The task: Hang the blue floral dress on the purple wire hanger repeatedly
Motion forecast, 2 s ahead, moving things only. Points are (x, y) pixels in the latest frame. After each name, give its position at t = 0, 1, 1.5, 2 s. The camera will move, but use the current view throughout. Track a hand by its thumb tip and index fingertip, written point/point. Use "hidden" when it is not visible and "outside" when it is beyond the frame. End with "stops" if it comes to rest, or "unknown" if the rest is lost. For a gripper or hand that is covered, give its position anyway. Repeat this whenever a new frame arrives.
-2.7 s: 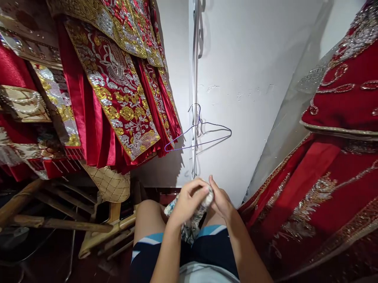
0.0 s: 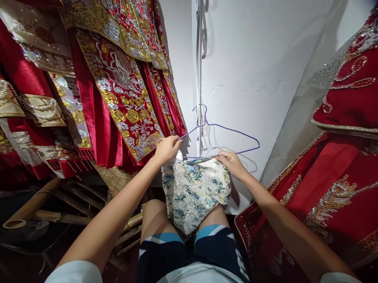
blue floral dress: (195, 190) (199, 177) (204, 171) (199, 173)
purple wire hanger: (210, 139) (197, 132) stops
left hand: (182, 140)/(182, 144) (186, 128)/(182, 135) (189, 131)/(185, 133) (166, 135)/(162, 143)
right hand: (215, 156)/(221, 163) (227, 147)/(230, 152) unknown

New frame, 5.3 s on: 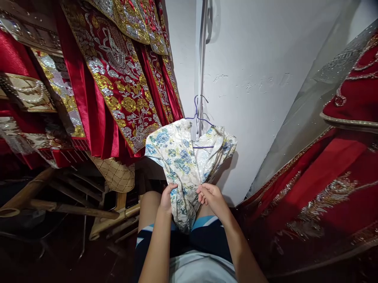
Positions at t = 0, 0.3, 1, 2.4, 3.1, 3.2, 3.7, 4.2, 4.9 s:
blue floral dress: (186, 167) (188, 165) (201, 159) (189, 156) (204, 187) (201, 186) (198, 196) (182, 184) (187, 180)
purple wire hanger: (198, 127) (198, 127) (198, 127) (198, 127) (198, 127) (198, 127) (198, 127) (198, 127) (205, 131)

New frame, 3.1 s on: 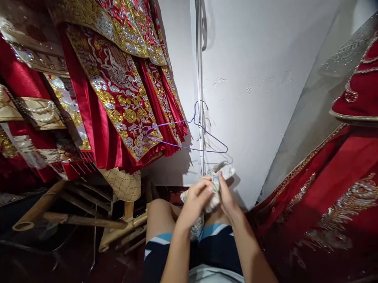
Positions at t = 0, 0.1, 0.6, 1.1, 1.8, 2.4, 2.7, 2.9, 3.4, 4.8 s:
blue floral dress: (210, 195) (207, 193) (205, 203) (187, 191) (192, 186) (208, 174) (203, 173) (202, 174) (182, 192) (201, 176)
purple wire hanger: (190, 134) (190, 134) (190, 134) (190, 134) (207, 136) (197, 124) (197, 124) (197, 126) (154, 139) (204, 126)
left hand: (210, 185)/(212, 190) (224, 196)/(228, 200) (195, 198)/(186, 206) (166, 177)/(160, 182) (175, 137)/(179, 132) (173, 129)/(173, 132) (174, 135)/(171, 142) (167, 139)/(165, 145) (158, 125)/(166, 141) unknown

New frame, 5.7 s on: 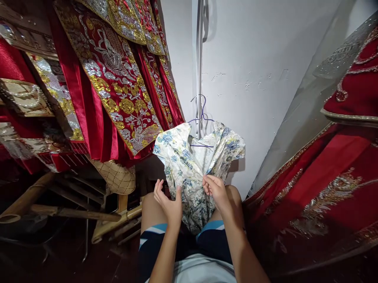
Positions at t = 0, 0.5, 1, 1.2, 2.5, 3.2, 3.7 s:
blue floral dress: (196, 171) (198, 162) (198, 171) (200, 171) (204, 198) (215, 198) (199, 186)
left hand: (180, 187)/(166, 179) (201, 190)/(204, 194) (195, 153)/(197, 144) (199, 134)/(201, 131) (210, 177)/(213, 178) (199, 199)/(199, 205) (185, 177)/(176, 180)
right hand: (203, 175)/(203, 186) (203, 148)/(204, 155) (202, 131)/(201, 140) (200, 129)/(200, 139) (210, 165)/(198, 175) (213, 190)/(211, 188) (214, 157)/(212, 156)

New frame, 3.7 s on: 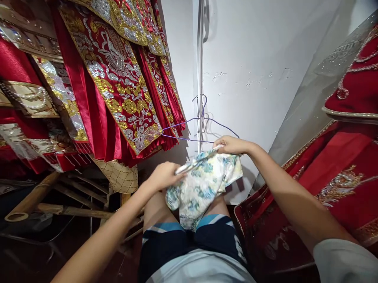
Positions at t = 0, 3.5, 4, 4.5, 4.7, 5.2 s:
blue floral dress: (201, 185) (189, 167) (194, 165) (189, 162) (191, 163) (199, 158)
right hand: (215, 155)/(213, 155) (215, 175)/(206, 174) (216, 171)/(212, 180) (201, 177)/(202, 188) (199, 179)/(201, 189) (196, 182)/(197, 192)

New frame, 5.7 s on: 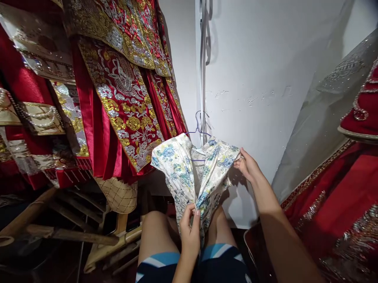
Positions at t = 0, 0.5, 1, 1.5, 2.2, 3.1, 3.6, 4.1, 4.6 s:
blue floral dress: (195, 175) (196, 172) (207, 175) (199, 176) (202, 180) (195, 176) (214, 214) (215, 234) (186, 201)
left hand: (198, 210)/(200, 212) (203, 206)/(202, 207) (208, 214)/(209, 218) (203, 215)/(206, 217) (206, 216)/(207, 222) unknown
right hand: (238, 148)/(238, 153) (247, 138)/(247, 144) (224, 193)/(224, 199) (201, 209)/(211, 218) (204, 142)/(204, 148) (196, 187)/(198, 193) unknown

